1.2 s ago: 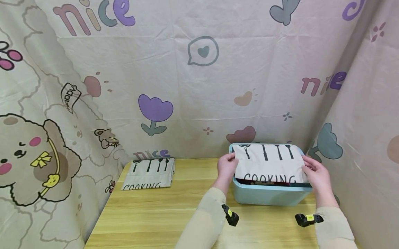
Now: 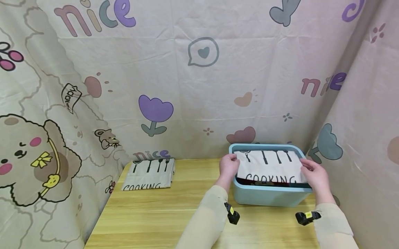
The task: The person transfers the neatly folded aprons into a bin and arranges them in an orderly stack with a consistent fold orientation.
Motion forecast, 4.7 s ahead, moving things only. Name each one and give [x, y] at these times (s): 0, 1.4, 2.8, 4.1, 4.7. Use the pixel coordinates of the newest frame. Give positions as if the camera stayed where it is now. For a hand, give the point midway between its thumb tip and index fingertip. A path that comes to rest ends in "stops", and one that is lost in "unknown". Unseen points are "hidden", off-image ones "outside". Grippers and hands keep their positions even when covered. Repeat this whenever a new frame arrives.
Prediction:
folded white apron with black utensil print: [271, 167] [265, 180] stops
left hand: [235, 158] [237, 161] [215, 170] [182, 179] [173, 180]
right hand: [301, 164] [289, 165] [270, 171] [249, 176] [238, 176]

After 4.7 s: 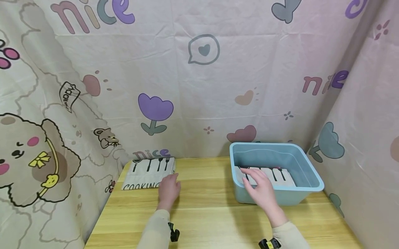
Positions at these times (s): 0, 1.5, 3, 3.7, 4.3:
folded white apron with black utensil print: [149, 173] [149, 174] [158, 185] [167, 191] [178, 195]
left hand: [173, 179] [164, 190] [175, 202] [186, 208] [198, 212]
right hand: [239, 176] [226, 180] [206, 184] [210, 186] [212, 188]

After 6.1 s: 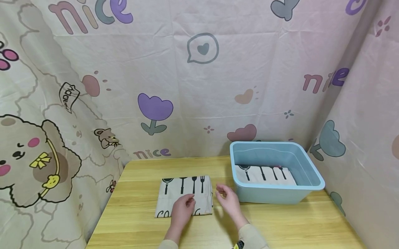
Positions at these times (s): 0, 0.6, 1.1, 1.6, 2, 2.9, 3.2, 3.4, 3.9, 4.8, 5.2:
left hand: [190, 201] [175, 196] [164, 196] [156, 195] [153, 193] [153, 192] [154, 193] [154, 194] [157, 194] stops

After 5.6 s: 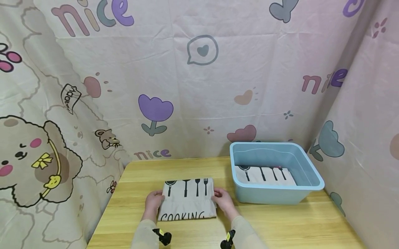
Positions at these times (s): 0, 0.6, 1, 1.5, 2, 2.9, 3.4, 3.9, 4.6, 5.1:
folded white apron with black utensil print: [188, 199] [188, 198] [188, 196] [187, 193] [186, 189] [183, 181] [183, 178] [186, 174] [192, 170] [203, 169]
left hand: [158, 197] [158, 196] [157, 195] [155, 191] [153, 187] [148, 179] [148, 175] [150, 171] [157, 166] [168, 164]
right hand: [208, 196] [209, 195] [210, 193] [210, 190] [209, 186] [208, 177] [209, 173] [211, 170] [219, 165] [230, 164]

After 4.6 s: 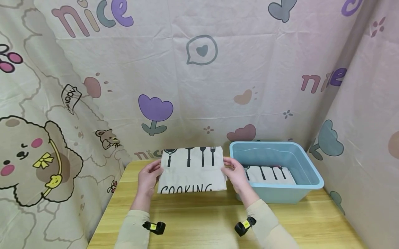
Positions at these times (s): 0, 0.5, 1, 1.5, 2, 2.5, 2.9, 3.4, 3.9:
folded white apron with black utensil print: [192, 169] [203, 168] [217, 165] [229, 164] [242, 163] [253, 164] [262, 162] [269, 163] [271, 161]
left hand: [157, 165] [168, 164] [182, 160] [195, 157] [207, 156] [218, 157] [226, 156] [233, 156] [235, 153]
right hand: [218, 164] [230, 163] [244, 161] [257, 158] [271, 158] [281, 158] [287, 156] [293, 156] [297, 155]

